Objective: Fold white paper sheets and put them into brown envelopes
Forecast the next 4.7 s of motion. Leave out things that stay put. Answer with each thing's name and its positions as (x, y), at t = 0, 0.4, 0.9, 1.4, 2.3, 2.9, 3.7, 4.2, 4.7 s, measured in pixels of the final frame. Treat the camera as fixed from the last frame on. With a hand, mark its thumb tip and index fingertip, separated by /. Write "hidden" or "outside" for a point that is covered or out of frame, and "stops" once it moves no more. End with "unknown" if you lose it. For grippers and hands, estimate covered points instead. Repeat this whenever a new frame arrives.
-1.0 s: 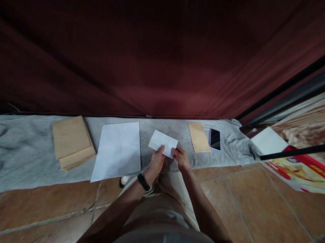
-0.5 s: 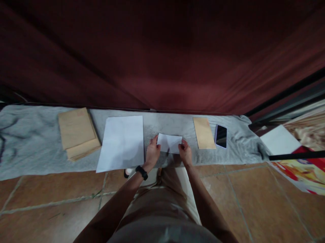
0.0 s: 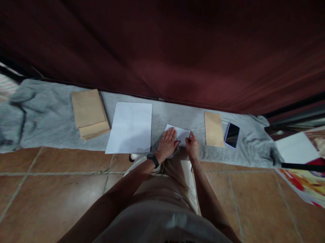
left hand: (177, 142)/(176, 132) (175, 143)/(178, 132) (176, 144)/(178, 134) (177, 145)/(177, 134) (173, 142)/(170, 131) (169, 140)/(169, 130) (170, 139)/(167, 128) (168, 138)/(167, 129) (165, 132)/(165, 124)
right hand: (187, 139)/(189, 133) (173, 139)/(173, 131) (178, 141)/(178, 133) (181, 142)/(184, 133) (184, 140)/(188, 132) (180, 142)/(185, 134) (178, 141)/(181, 133) unknown

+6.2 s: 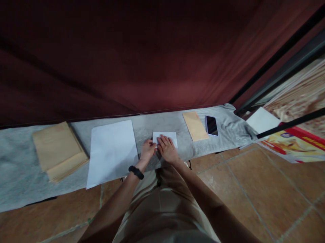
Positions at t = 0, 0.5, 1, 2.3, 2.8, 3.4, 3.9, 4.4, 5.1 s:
left hand: (155, 144)/(156, 143) (158, 143)/(159, 141) (163, 145)/(160, 135) (162, 156)/(163, 146) (162, 157)/(162, 147) (163, 156)/(162, 146) (160, 154)/(158, 145) (154, 147)/(155, 139) (156, 142)/(156, 141)
right hand: (159, 146)/(158, 139) (164, 146)/(165, 138) (167, 145)/(168, 137) (165, 147)/(164, 139) (158, 144)/(157, 137) (174, 144)/(176, 136) (169, 153)/(168, 144) (169, 152)/(168, 143) (177, 139)/(174, 138)

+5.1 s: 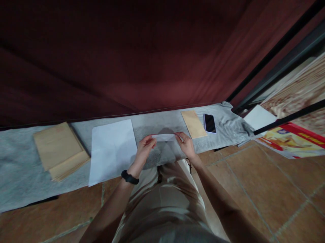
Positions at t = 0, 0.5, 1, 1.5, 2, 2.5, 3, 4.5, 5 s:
folded white paper: (164, 138) (165, 144) stops
brown envelope: (57, 145) (57, 145) (57, 145) (57, 145) (57, 145) (57, 145) (57, 145) hidden (133, 148)
left hand: (155, 140)/(156, 139) (154, 140)/(155, 141) (154, 140)/(155, 141) (155, 142)/(155, 136) (163, 150)/(165, 142) (162, 151)/(165, 143) (158, 154)/(161, 147) unknown
right hand: (176, 136)/(173, 135) (174, 137)/(172, 132) (173, 138)/(172, 133) (166, 145)/(164, 139) (167, 148)/(164, 140) (172, 147)/(173, 138) (172, 148)/(172, 138) (165, 150)/(164, 142) (151, 152)/(150, 152)

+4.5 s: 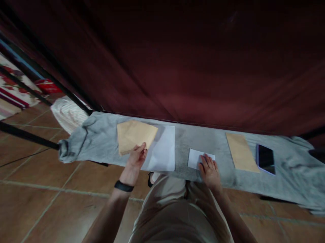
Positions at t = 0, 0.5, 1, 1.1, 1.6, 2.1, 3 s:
brown envelope: hidden (175, 151) (176, 155) (175, 156) (176, 162) (180, 161) (190, 164)
right hand: (201, 165)/(201, 157) (192, 162)/(189, 161) (195, 161)/(192, 162) (194, 165)/(193, 166) (197, 168)/(194, 167) (199, 169)/(197, 165) (209, 172)/(208, 166)

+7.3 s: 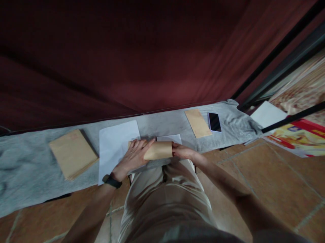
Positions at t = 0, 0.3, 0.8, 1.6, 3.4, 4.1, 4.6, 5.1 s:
brown envelope: (151, 150) (141, 146) (139, 146) (140, 146) (143, 144) (152, 144) (153, 145) (157, 144)
left hand: (148, 158)/(153, 140) (138, 156)/(138, 135) (137, 157)/(136, 136) (137, 158)/(138, 137) (141, 155)/(141, 134) (148, 155)/(152, 134) (148, 154)/(154, 135) (150, 152)/(159, 136)
right hand: (166, 149)/(163, 145) (180, 142)/(179, 139) (177, 145)/(182, 141) (178, 144)/(180, 144) (175, 140)/(175, 145) (167, 142)/(168, 148) (169, 142)/(170, 147) (173, 145)/(172, 149)

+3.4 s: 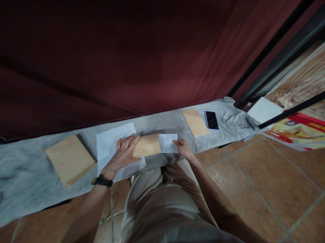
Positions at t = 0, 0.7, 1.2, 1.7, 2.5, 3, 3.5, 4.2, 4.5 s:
brown envelope: (141, 146) (149, 146) (151, 146) (155, 146) (163, 133) (158, 136) (158, 137) (158, 133) (160, 133)
left hand: (139, 157)/(138, 136) (146, 156)/(149, 136) (147, 156)/(151, 136) (148, 153)/(156, 137) (158, 147)/(153, 138) (162, 143)/(159, 143) (161, 144)/(159, 143) (162, 141)/(159, 139) (161, 140)/(158, 137)
right hand: (172, 140)/(173, 146) (165, 143)/(166, 148) (167, 142)/(168, 148) (171, 145)/(170, 149) (177, 142)/(177, 146) (171, 142)/(169, 145) unknown

